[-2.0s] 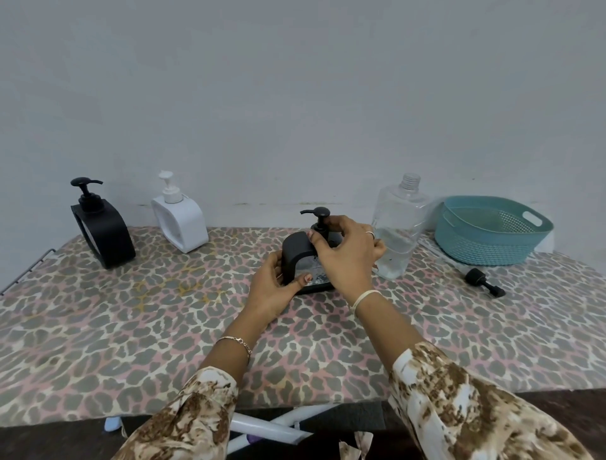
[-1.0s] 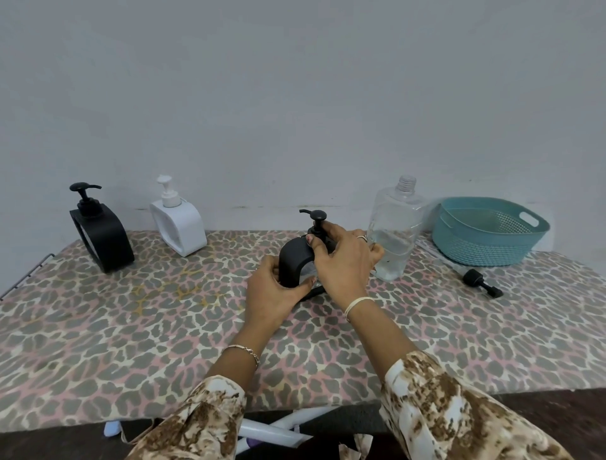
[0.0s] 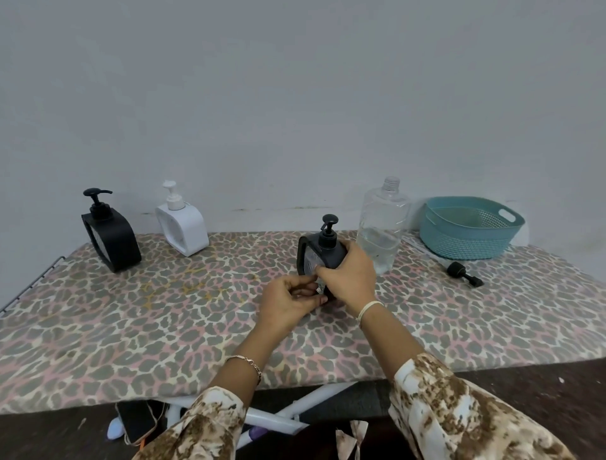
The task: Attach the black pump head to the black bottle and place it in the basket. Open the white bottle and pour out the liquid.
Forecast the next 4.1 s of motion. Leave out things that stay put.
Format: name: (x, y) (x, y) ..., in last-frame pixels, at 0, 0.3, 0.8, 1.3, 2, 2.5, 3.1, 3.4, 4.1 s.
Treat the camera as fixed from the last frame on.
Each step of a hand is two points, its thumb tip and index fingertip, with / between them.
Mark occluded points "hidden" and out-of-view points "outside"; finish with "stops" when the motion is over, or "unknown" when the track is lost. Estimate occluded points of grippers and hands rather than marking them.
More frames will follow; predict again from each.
black pump dispenser bottle: (322, 263) (365, 265) (479, 216) (498, 198) (486, 219) stops
left hand: (325, 302)/(314, 283) (359, 294)/(351, 278) (456, 248)/(445, 224) (457, 236)/(444, 208) (442, 233)/(437, 207) (443, 232)/(441, 205) (365, 255)/(366, 230) (273, 250)/(263, 231) (210, 224)/(167, 218)
right hand: (318, 266)/(331, 249) (356, 259)/(373, 243) (476, 207)/(496, 186) (495, 185)/(510, 173) (483, 213)/(502, 204) (489, 207)/(514, 198) (393, 259)/(400, 249) (309, 270)/(309, 260) (279, 260)/(281, 254)

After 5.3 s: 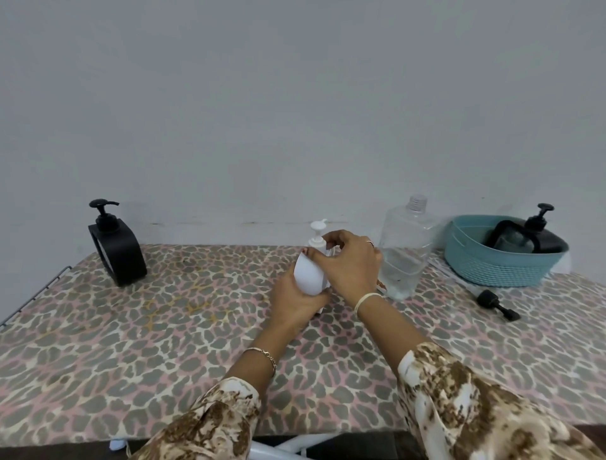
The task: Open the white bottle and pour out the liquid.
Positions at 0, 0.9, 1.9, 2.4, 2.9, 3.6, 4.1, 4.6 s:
white pump head: (318, 235) (316, 235) (316, 239) (319, 241) (319, 241) (325, 239) (397, 209) (389, 299)
left hand: (335, 292)/(318, 269) (316, 298)/(314, 279) (314, 301)/(314, 277) (325, 293)/(304, 261) (325, 292)/(300, 259) (326, 292)/(299, 260) (324, 295)/(299, 264) (325, 293)/(299, 267)
right hand: (305, 243)/(320, 241) (306, 241)/(317, 245) (310, 254)/(307, 241) (314, 254)/(317, 231) (298, 255)/(312, 232) (307, 248)/(318, 244) (382, 205)/(393, 203) (381, 303)/(390, 291)

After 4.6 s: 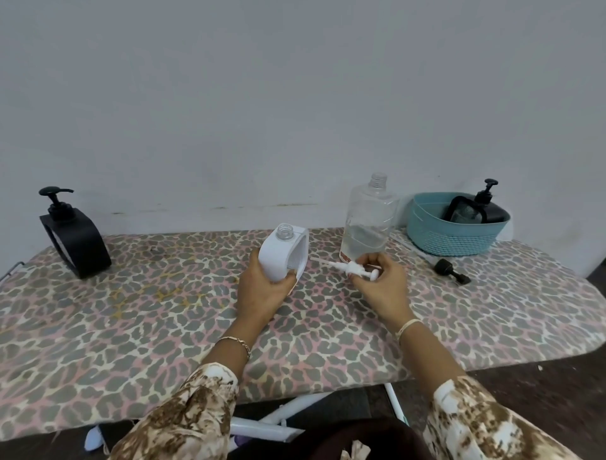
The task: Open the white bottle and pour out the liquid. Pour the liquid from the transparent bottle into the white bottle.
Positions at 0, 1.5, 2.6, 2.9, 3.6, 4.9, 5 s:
white pump head: (355, 270) (351, 282) stops
large transparent bottle: (368, 221) (342, 226) (346, 230) (348, 228) (349, 224) stops
right hand: (348, 276)/(356, 264) (339, 240)/(343, 207) (358, 236)/(330, 199) (360, 236)/(331, 200) (357, 230)/(328, 196) (354, 225)/(328, 192) (354, 226)/(329, 194)

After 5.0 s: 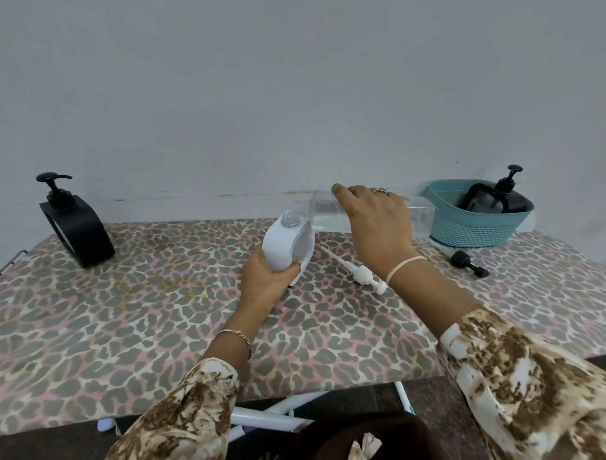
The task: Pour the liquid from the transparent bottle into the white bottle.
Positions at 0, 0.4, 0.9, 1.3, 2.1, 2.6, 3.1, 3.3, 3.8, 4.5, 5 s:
left hand: (300, 263)/(278, 242) (299, 263)/(279, 241) (299, 265)/(281, 242) (298, 266)/(282, 243) (298, 266)/(282, 243) (298, 267)/(280, 244) (298, 271)/(282, 243) (297, 273)/(280, 242) (302, 274)/(280, 241) (297, 277)/(280, 243) (296, 277)/(279, 244)

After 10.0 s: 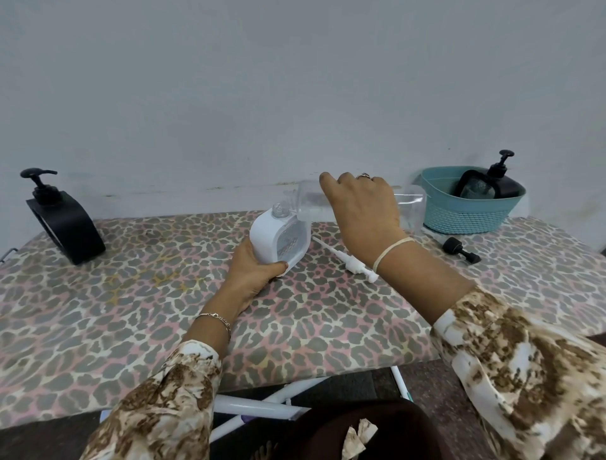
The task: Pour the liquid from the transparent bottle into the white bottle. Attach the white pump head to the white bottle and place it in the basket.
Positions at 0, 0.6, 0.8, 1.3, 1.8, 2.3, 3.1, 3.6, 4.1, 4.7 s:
white pump head: (354, 265) (354, 265) (354, 265) (354, 265) (354, 265) (356, 267) (334, 141) (294, 182) (286, 199) (284, 201)
large transparent bottle: (355, 204) (362, 201) (367, 200) (366, 206) stops
left hand: (288, 267)/(272, 234) (289, 264)/(268, 227) (280, 263)/(272, 229) (276, 262)/(274, 230) (277, 258)/(270, 228) (293, 260)/(260, 231) (284, 258)/(267, 231) stops
right hand: (359, 212)/(333, 180) (350, 213)/(358, 177) (349, 212)/(370, 177) (346, 217)/(374, 188) (346, 241)/(387, 204) (355, 283)/(371, 256) (349, 103)/(350, 105) (292, 164)/(294, 158) (280, 215)/(288, 192) (285, 205)/(286, 198)

